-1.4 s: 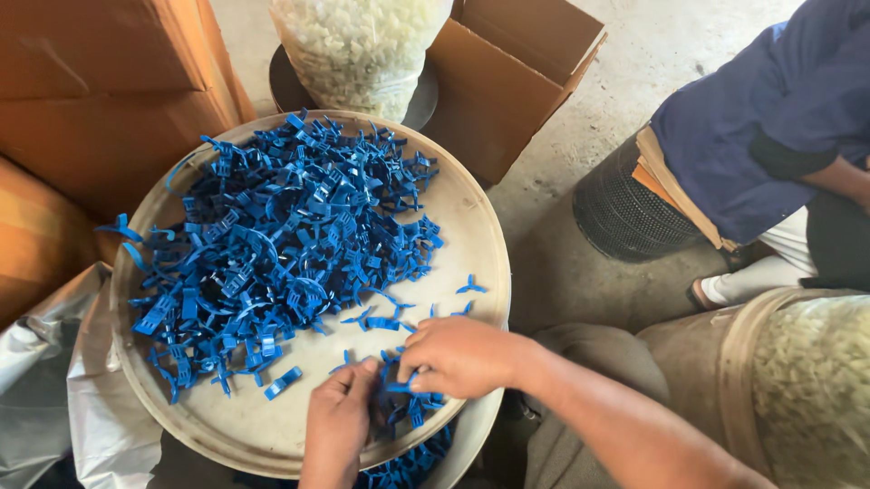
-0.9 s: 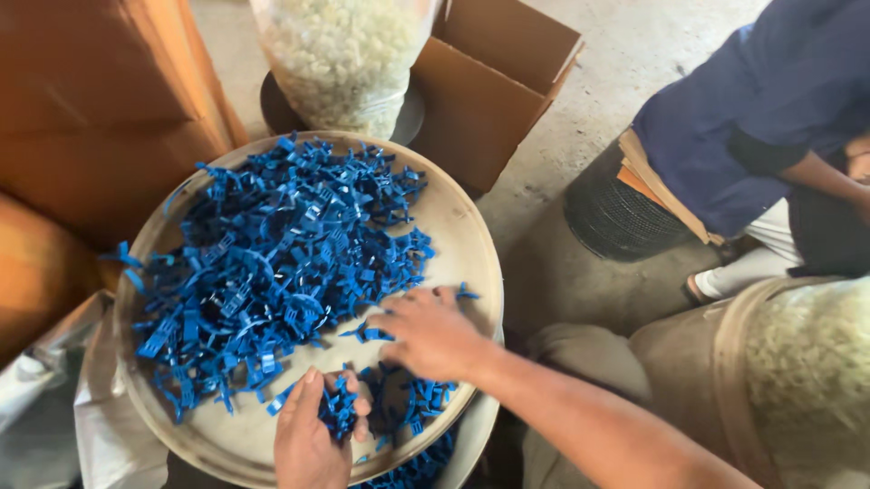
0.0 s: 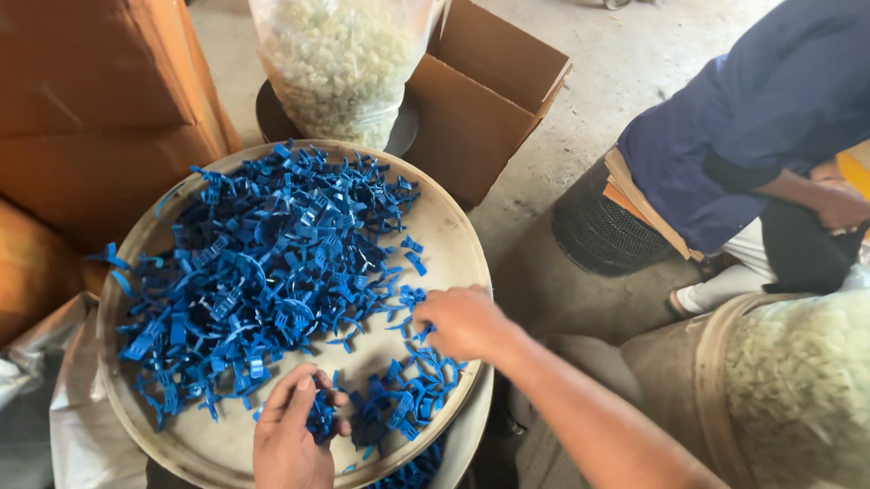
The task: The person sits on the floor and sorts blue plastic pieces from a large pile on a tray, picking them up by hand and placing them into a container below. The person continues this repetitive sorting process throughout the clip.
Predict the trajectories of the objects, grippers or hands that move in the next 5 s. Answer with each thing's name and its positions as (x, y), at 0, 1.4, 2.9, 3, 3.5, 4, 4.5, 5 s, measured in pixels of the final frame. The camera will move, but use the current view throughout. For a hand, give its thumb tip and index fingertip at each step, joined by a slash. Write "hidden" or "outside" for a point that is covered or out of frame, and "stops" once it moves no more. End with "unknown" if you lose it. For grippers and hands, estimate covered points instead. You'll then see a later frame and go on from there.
first handful of blue plastic pieces: (321, 416) (364, 366) (375, 405) (375, 402) hidden hidden hidden (343, 401)
left hand: (307, 386)/(315, 377) (380, 354)/(384, 349) (386, 357)/(388, 361) (391, 356)/(391, 361) (394, 358)/(397, 363) (409, 389)/(408, 398) (385, 369)/(393, 375) (340, 357)/(340, 355)
right hand: (431, 337)/(420, 325) (399, 362)/(391, 352) (441, 338)/(440, 324) (434, 339)/(435, 323) (405, 372)/(399, 357) (409, 314)/(400, 323) (383, 339)/(392, 327) (424, 290)/(419, 269)

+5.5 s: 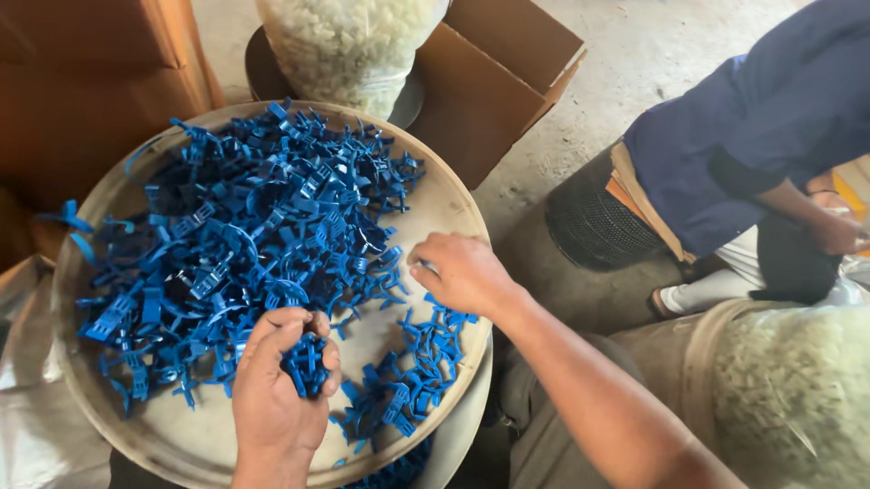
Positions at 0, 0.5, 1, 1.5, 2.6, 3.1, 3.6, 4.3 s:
first handful of blue plastic pieces: (306, 364) (310, 366) (323, 369) (330, 372) (273, 362) outside hidden hidden
left hand: (289, 330)/(301, 324) (308, 322)/(311, 321) (328, 325)/(330, 325) (329, 323)/(335, 338) (288, 321)/(273, 302) outside (200, 430)/(194, 416) (370, 412)/(343, 364)
right hand: (411, 278)/(411, 270) (415, 338)/(424, 327) (435, 318)/(436, 311) (445, 314)/(432, 309) (412, 365)/(415, 351) (398, 359)/(380, 330) (371, 338)/(357, 322) (398, 368)/(393, 358)

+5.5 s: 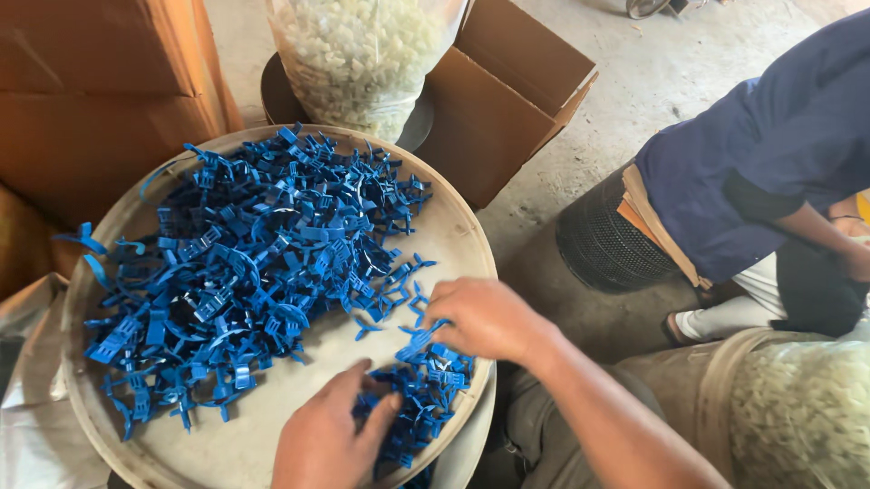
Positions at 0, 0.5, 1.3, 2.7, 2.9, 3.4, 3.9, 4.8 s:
second handful of blue plastic pieces: hidden (371, 400) (305, 413) (305, 404) (323, 373) (333, 372) (334, 378) (261, 398)
left hand: (393, 402)/(366, 360) (366, 396)/(362, 384) (298, 379)/(308, 379) (336, 386)/(333, 375) (346, 387)/(335, 363) (337, 384)/(319, 386) (328, 389)/(332, 381) (242, 383)/(255, 385)
right hand: (440, 339)/(429, 330) (381, 398)/(386, 385) (380, 314)/(391, 261) (403, 303)/(397, 286) (373, 358)/(361, 347) (364, 380)/(345, 356) (349, 391)/(334, 364) (391, 427)/(373, 391)

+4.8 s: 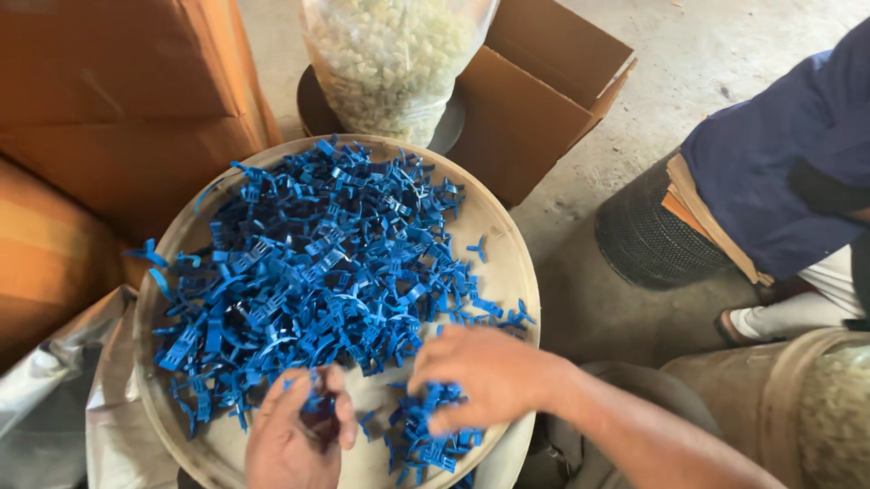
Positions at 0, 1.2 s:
second handful of blue plastic pieces: (317, 399) (335, 394)
left hand: (299, 386)/(311, 388) (357, 390)/(352, 396)
right hand: (441, 429)/(421, 394) (421, 438)/(403, 426)

